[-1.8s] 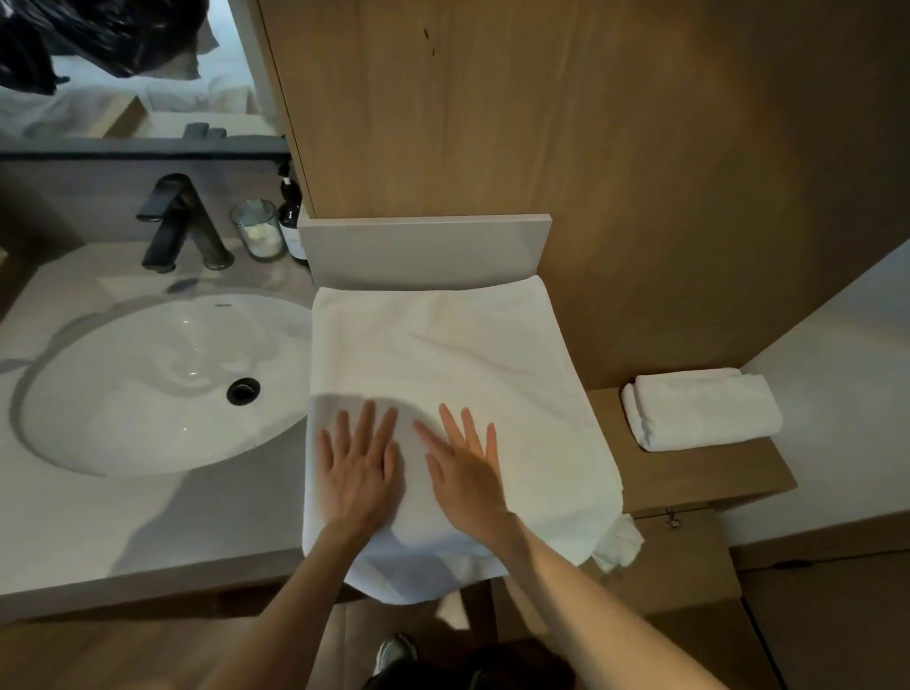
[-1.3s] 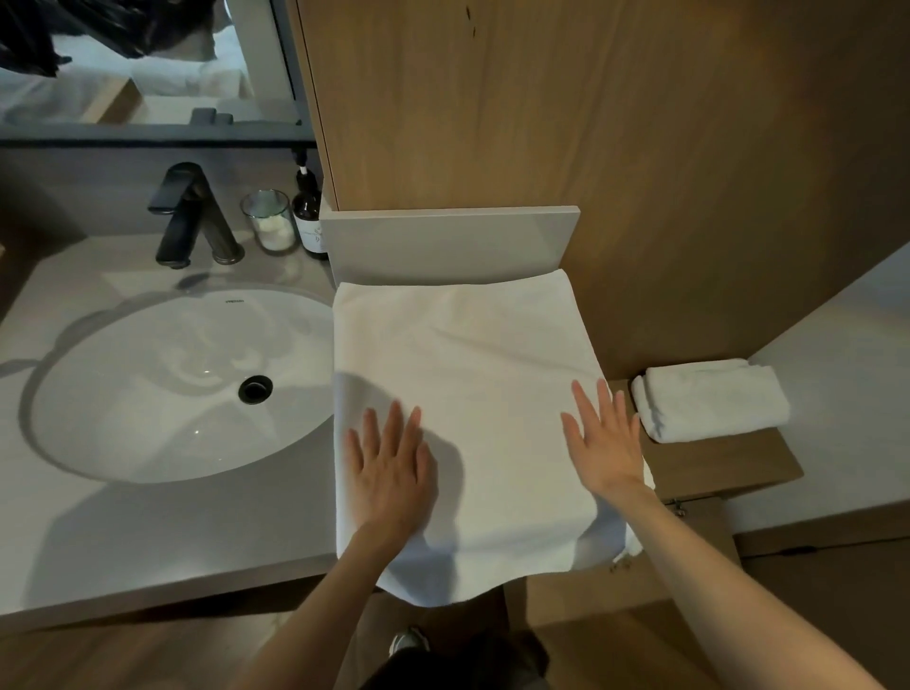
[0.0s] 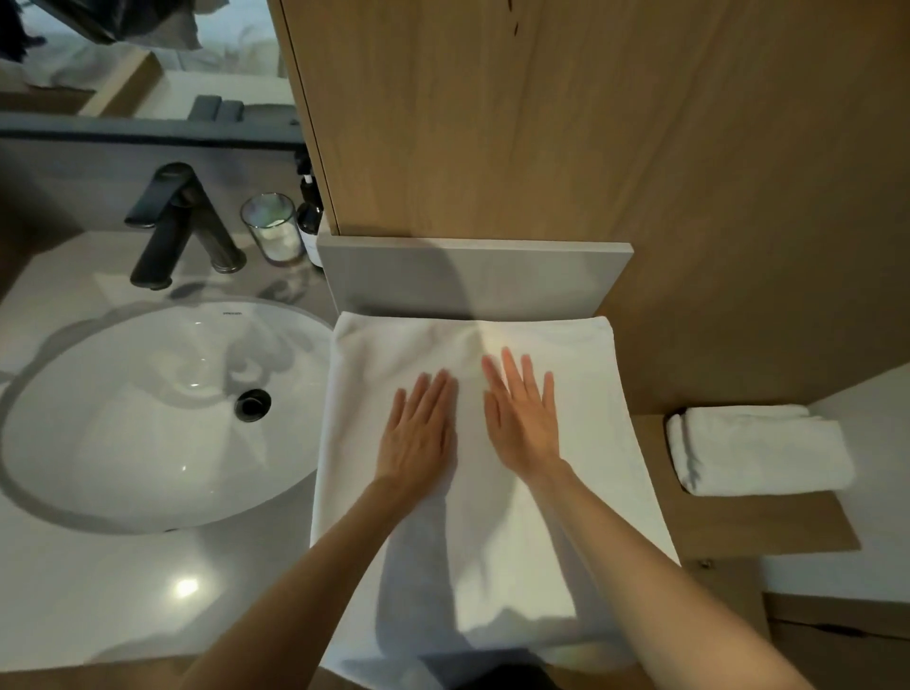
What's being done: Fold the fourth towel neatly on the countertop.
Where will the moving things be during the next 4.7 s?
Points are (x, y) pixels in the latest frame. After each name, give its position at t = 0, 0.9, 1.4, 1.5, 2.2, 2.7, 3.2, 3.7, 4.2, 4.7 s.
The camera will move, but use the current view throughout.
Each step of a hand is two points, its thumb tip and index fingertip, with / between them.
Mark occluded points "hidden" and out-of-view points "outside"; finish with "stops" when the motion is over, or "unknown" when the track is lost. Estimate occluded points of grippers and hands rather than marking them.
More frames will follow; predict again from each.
white hand towel: (483, 477) (483, 477) (483, 477) (483, 477) (483, 477) (462, 499) (462, 496) (465, 499) (482, 541) (490, 610)
left hand: (447, 416)/(447, 377) (409, 378)/(402, 338) (434, 469)/(429, 425) (413, 480)/(415, 434) (345, 561)/(337, 511) (344, 603)/(329, 595) (314, 551)/(272, 526) (317, 537)/(303, 561) (297, 586)/(306, 563) (305, 681)/(310, 629)
right hand: (493, 391)/(488, 357) (546, 371)/(549, 338) (473, 467)/(469, 425) (498, 495)/(492, 449) (592, 580)/(608, 529) (597, 581)/(602, 547) (589, 492)/(607, 449) (582, 475)/(617, 457) (664, 506)/(677, 473) (705, 654)/(695, 628)

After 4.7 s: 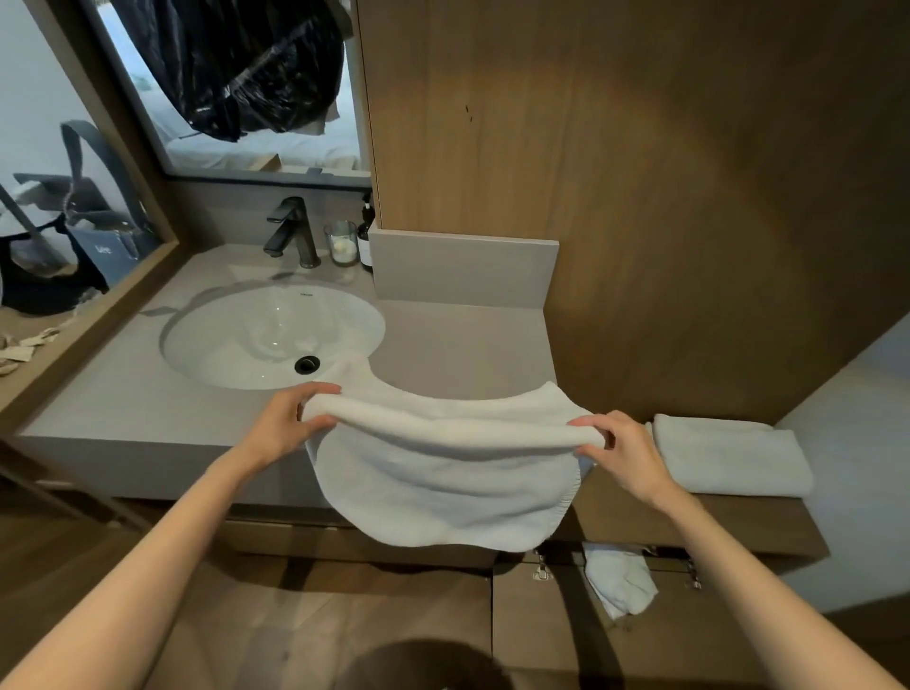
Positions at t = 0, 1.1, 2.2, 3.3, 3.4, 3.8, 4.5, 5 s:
white hand towel: (452, 452) (448, 362) (439, 387) (443, 413) stops
left hand: (335, 421)/(342, 393) (290, 220)/(290, 185) (299, 423)/(289, 406) (324, 389)/(322, 401) (320, 393)/(313, 415) (339, 433)/(354, 403) (343, 471)/(365, 413) (313, 456)/(353, 420)
right hand: (577, 449)/(568, 425) (615, 309)/(635, 282) (540, 463)/(552, 451) (559, 435)/(551, 454) (557, 434)/(559, 450) (454, 472)/(441, 438) (459, 531)/(440, 438) (523, 511)/(465, 447)

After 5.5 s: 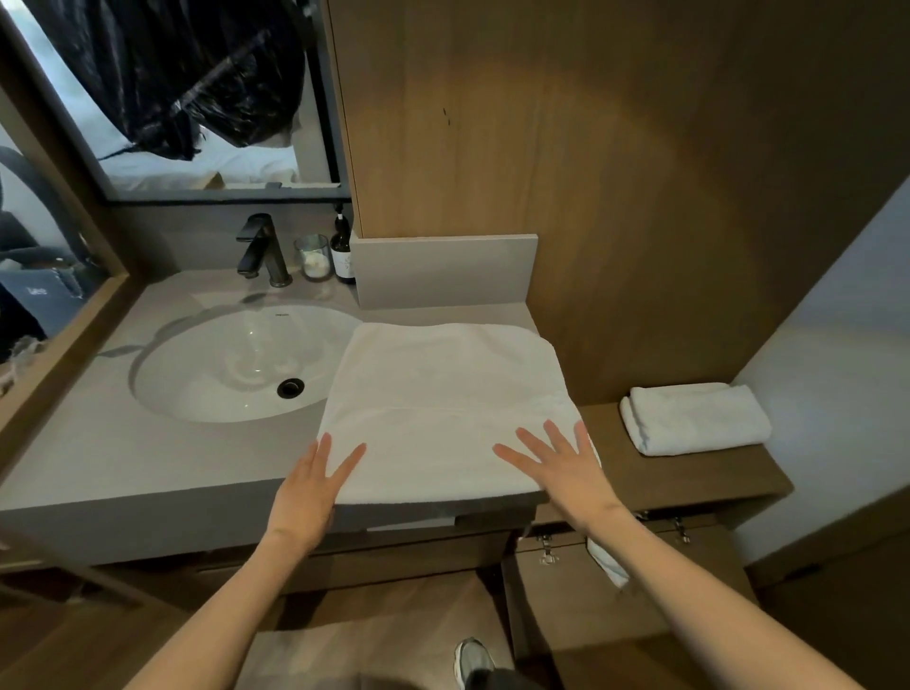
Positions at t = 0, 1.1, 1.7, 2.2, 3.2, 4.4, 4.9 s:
white hand towel: (452, 413) (450, 363) (452, 375) (454, 372) (450, 369) stops
left hand: (327, 498)/(357, 434) (356, 309)/(343, 316) (360, 318)/(351, 348) (366, 314)/(356, 328) (432, 341)/(428, 322) (382, 332)/(357, 316) (359, 328)/(352, 339)
right hand: (561, 473)/(497, 439) (554, 316)/(553, 302) (546, 327)/(548, 342) (550, 334)/(550, 346) (538, 343)/(542, 318) (505, 351)/(514, 329) (521, 348)/(524, 335)

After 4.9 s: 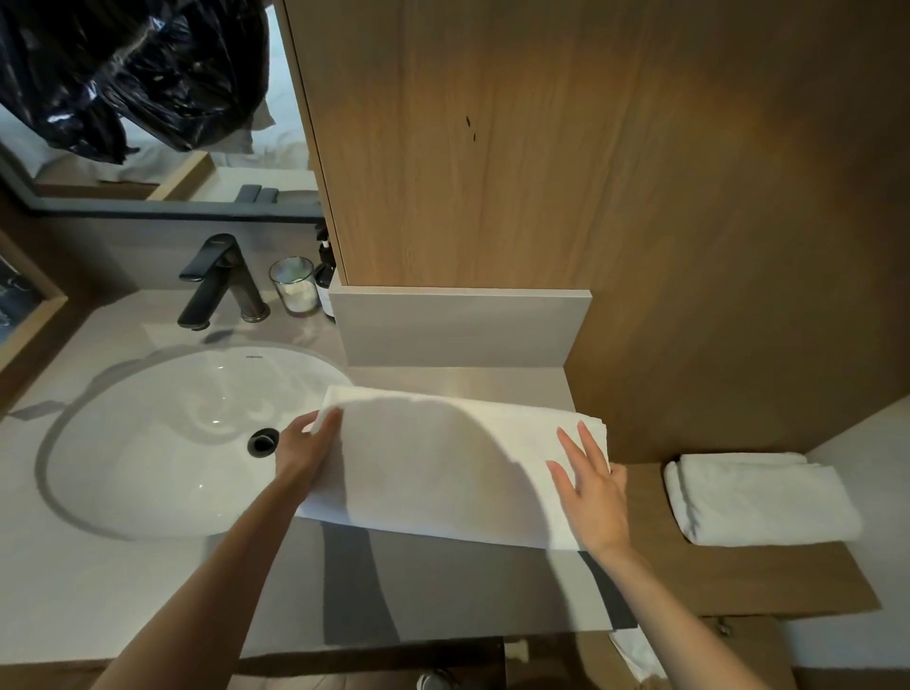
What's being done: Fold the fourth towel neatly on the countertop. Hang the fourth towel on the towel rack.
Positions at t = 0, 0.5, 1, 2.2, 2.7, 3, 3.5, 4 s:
white hand towel: (452, 467) (426, 503) outside hidden hidden hidden hidden hidden
left hand: (334, 409)/(328, 414) (360, 389)/(341, 355) unknown
right hand: (553, 462)/(558, 432) (543, 460)/(556, 406) unknown

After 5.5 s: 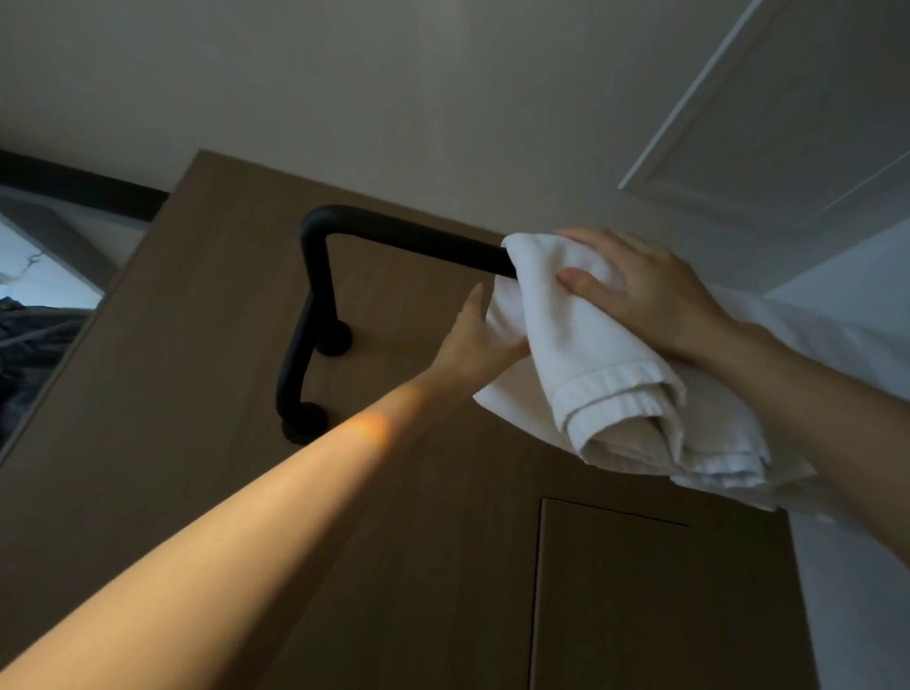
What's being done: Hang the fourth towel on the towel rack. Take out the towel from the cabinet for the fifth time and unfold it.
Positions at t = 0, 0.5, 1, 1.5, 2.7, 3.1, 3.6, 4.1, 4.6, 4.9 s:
white hand towel: (604, 356) (597, 351) (593, 346) (611, 344) (602, 345) (610, 345) (653, 351) hidden hidden hidden
left hand: (541, 331)/(479, 280) (526, 373)/(512, 341) (515, 433)/(537, 397) (546, 333)/(564, 381) (537, 376)/(522, 386) (536, 379)/(511, 380) (563, 547)/(537, 457) unknown
right hand: (565, 264)/(556, 231) (569, 303)/(525, 261) (545, 370)/(527, 284) (586, 493)/(573, 357) (655, 427)/(596, 367) (637, 475)/(616, 395) (781, 678)/(752, 545) unknown

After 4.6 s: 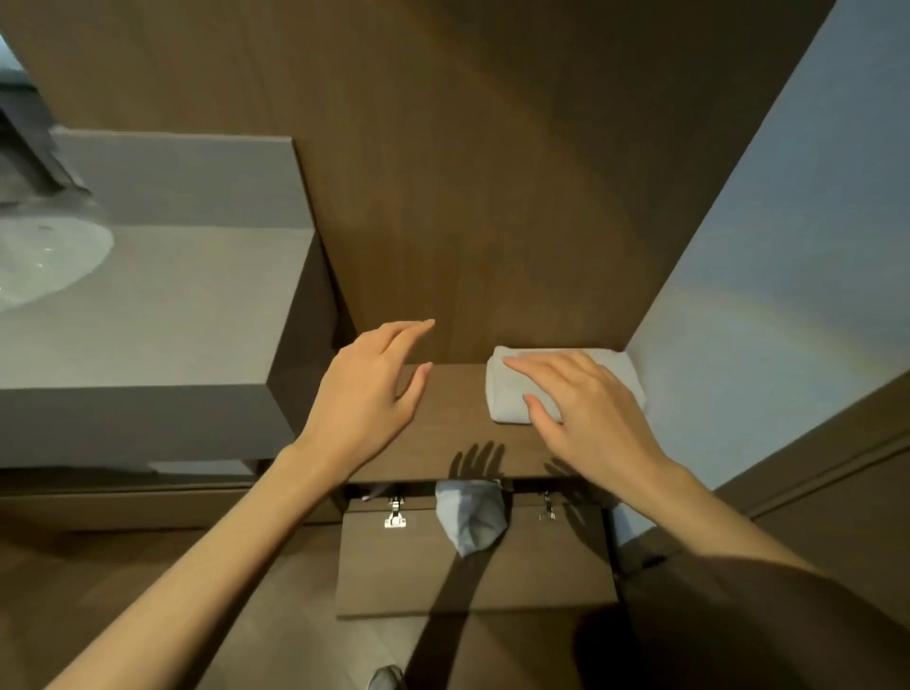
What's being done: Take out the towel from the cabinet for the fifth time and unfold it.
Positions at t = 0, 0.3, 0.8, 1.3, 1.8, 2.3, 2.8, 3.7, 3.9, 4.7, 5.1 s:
white hand towel: (471, 514) (471, 514) (471, 514) (464, 513) (476, 530) (490, 535) (458, 544) (514, 406) (534, 363) (72, 482) outside
left hand: (430, 363)/(431, 317) (415, 480)/(416, 443) (437, 494)/(439, 468) (437, 496)/(440, 469) (445, 504)/(442, 470) (465, 503)/(464, 508) (453, 492)/(458, 490) (486, 442)/(481, 274) (535, 347)/(538, 134) outside outside
right hand: (530, 397)/(510, 359) (486, 503)/(478, 494) (470, 534)/(476, 524) (463, 527)/(467, 521) (508, 509)/(502, 508) (530, 497)/(519, 495) (456, 530)/(458, 509) (531, 307)/(541, 318) (562, 186)/(570, 205) (112, 88)/(83, 89) outside

